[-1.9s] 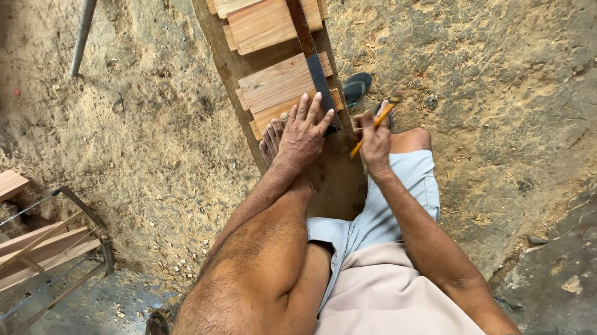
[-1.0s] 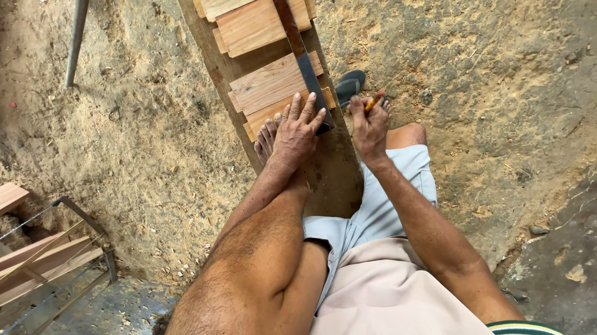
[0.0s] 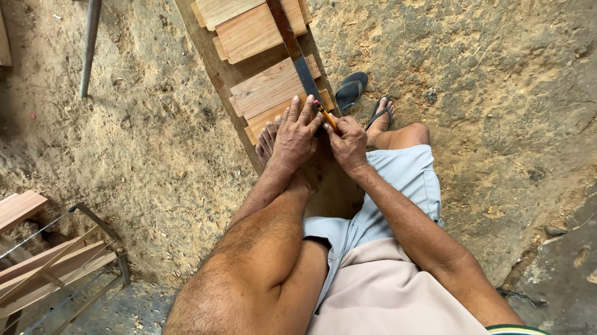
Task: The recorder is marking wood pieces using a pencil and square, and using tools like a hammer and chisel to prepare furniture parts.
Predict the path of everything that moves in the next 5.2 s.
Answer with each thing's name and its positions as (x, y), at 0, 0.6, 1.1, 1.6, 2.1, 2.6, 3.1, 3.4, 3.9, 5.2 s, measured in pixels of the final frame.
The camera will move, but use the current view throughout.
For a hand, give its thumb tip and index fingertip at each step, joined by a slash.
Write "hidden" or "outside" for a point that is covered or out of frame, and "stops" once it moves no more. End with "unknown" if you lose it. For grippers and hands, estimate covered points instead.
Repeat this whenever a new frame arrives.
yellow pencil: (326, 116) (361, 91) (349, 100) (348, 103) (368, 135) (390, 153) (328, 163) (329, 175) (339, 166) (339, 166)
steel try square: (305, 74) (305, 75) (305, 76) (304, 77) (305, 78) (292, 82) (252, 51) (281, 54) (257, 14) (255, 5)
left hand: (313, 135)/(322, 112) (312, 138)/(322, 112) (313, 139)/(322, 114) (313, 138)/(322, 113) (312, 138)/(322, 113) (302, 142)/(293, 126) (245, 91)/(249, 83) (247, 83)/(254, 76) (233, 42)/(239, 39) outside
right hand: (327, 126)/(328, 115) (342, 105)/(343, 112) (331, 95)/(330, 89) (330, 99)/(328, 93) (350, 137)/(347, 132) (372, 148)/(371, 149) (335, 166)/(333, 158) (343, 177)/(332, 170) (323, 134)/(317, 121) (306, 42)/(304, 32)

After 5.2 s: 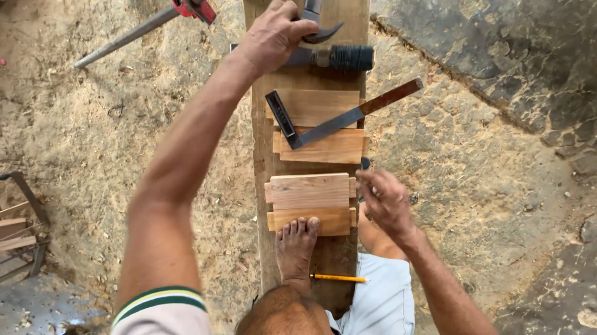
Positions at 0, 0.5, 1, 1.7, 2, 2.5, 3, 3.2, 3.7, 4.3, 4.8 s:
claw hammer: (312, 17) (364, 194) (425, 291) (366, 203) (365, 203) (373, 246) (356, 257) (355, 254) (367, 256) (352, 250) (350, 252)
wide chisel with black wrapped handle: (315, 57) (315, 57) (295, 125) (274, 198) (274, 199) (398, 292) (408, 281) (410, 276) (419, 296) (407, 275) (404, 275)
orange-toned wood piece with tenons: (312, 221) (312, 221) (312, 221) (313, 222) (315, 222) (299, 246) (312, 247) (310, 243) (315, 273) stops
left hand: (299, 40)/(316, 34) (327, 156)/(342, 142) unknown
right hand: (359, 184)/(360, 175) (350, 209)/(356, 199) (394, 283)/(409, 272) (347, 217)/(361, 209) (345, 220)/(358, 211) (356, 241)/(365, 228) (350, 238)/(359, 228) (350, 237)/(353, 229) (363, 237)/(374, 225) (344, 228)/(350, 224) (343, 231)/(355, 221)

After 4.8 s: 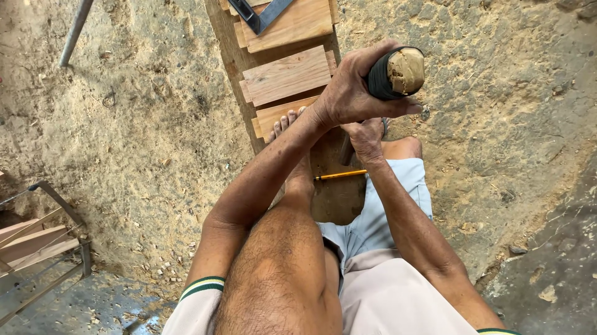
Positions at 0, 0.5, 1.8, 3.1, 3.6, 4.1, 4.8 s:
claw hammer: (349, 141) (348, 142) (348, 142) (404, 166) (401, 168) (401, 169) (395, 172)
right hand: (336, 120)/(347, 107) (336, 120)/(343, 108) (336, 119)/(344, 107) (384, 172)/(394, 160) (382, 173)/(392, 161) (381, 174)/(392, 163) (376, 179)/(386, 168)

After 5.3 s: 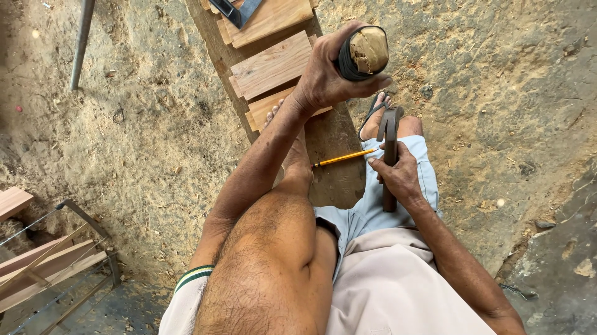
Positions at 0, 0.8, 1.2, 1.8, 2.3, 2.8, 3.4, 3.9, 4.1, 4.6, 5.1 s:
claw hammer: (390, 153) (392, 151) (417, 127) (384, 71) (448, 102) (435, 121) (468, 78) (440, 51) (393, 68) (400, 82) (419, 136)
wide chisel with black wrapped handle: (353, 59) (351, 56) (348, 56) (336, 52) (360, 48) (361, 49) (360, 51) (351, 52) (338, 43) (305, 21) (359, 32)
left hand: (389, 82)/(375, 35) (387, 77)/(375, 37) (383, 78)/(371, 38) (372, 76)/(367, 28) (394, 71)/(383, 35) (392, 71)/(382, 31) (390, 71)/(383, 33) (382, 70)/(378, 23) (367, 80)/(363, 52) (343, 27)/(331, 12) (392, 52)/(376, 32)
right hand: (371, 160)/(381, 148) (372, 161)/(382, 148) (391, 145)/(432, 101) (402, 109)/(398, 46) (424, 141)/(477, 80) (414, 155)/(460, 98) (442, 110)/(506, 43) (422, 95)/(459, 25) (413, 102)/(409, 35) (398, 122)/(419, 66) (406, 164)/(436, 111)

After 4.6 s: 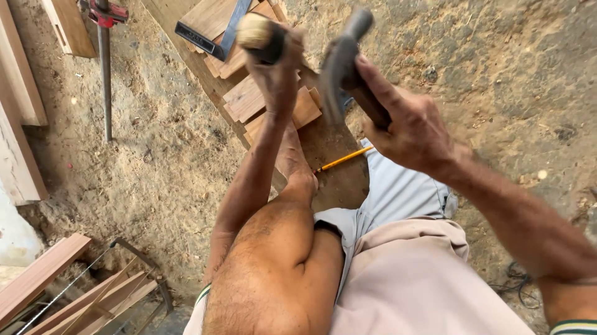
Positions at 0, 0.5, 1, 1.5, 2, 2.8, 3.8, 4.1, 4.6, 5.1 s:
claw hammer: (356, 82) (402, 126) (399, 118) (365, 80) (350, 88) (344, 150) stops
wide chisel with black wrapped handle: (268, 45) (316, 44) (320, 44) (318, 65) (294, 65) (249, 151) (243, 165) (242, 172) (243, 171) (240, 155)
orange-toned wood piece with tenons: (295, 113) (295, 113) (295, 113) (295, 113) (295, 113) (295, 113) (267, 118) stops
left hand: (302, 42)/(290, 30) (350, 54)/(332, 39) (352, 54)/(336, 31) (350, 80)/(340, 46) (310, 69)/(302, 58) (267, 138)/(253, 136) (259, 150)/(253, 149) (256, 154)/(250, 153) (256, 155)/(249, 152) (258, 139)/(248, 138)
right hand: (371, 117)/(366, 64) (396, 155)/(409, 99) (394, 151)/(407, 94) (388, 107)/(385, 53) (373, 118)/(359, 75) (345, 156)/(332, 141) (318, 114)/(319, 92) (318, 109)/(320, 97) (317, 108)/(318, 91) (312, 103)/(317, 88)

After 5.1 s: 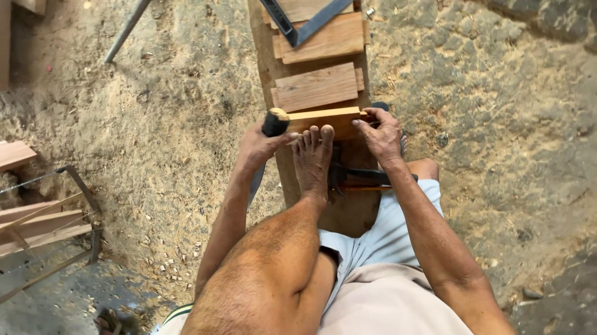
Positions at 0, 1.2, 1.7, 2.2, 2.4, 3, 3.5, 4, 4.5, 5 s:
wide chisel with black wrapped handle: (267, 141) (271, 146) (271, 143) (270, 142) (271, 143) (274, 145) (250, 141) (258, 142) (265, 142) (265, 147)
orange-toned wood piece with tenons: (322, 121) (317, 116) (318, 117) (317, 115) (319, 116) (322, 118) (325, 76) (320, 10) outside hidden
peach-toned wood piece with tenons: (322, 39) (322, 39) (322, 39) (322, 39) (322, 39) (322, 39) (322, 39) (322, 39) (321, 39) (342, 87)
left hand: (293, 134)/(280, 128) (295, 145)/(277, 113) (293, 140)/(279, 111) (291, 139)/(280, 111) (292, 140)/(278, 113) (297, 143)/(282, 114) (270, 130)/(257, 110) (280, 133)/(271, 123) (286, 132)/(275, 122) (285, 136)/(274, 127)
right hand: (354, 121)/(364, 110) (345, 115)/(358, 97) (344, 115)/(360, 95) (344, 113)/(361, 92) (344, 115)/(358, 94) (347, 124)/(367, 106) (369, 70)/(378, 55) outside (345, 43)/(370, 25) (381, 91)/(384, 80)

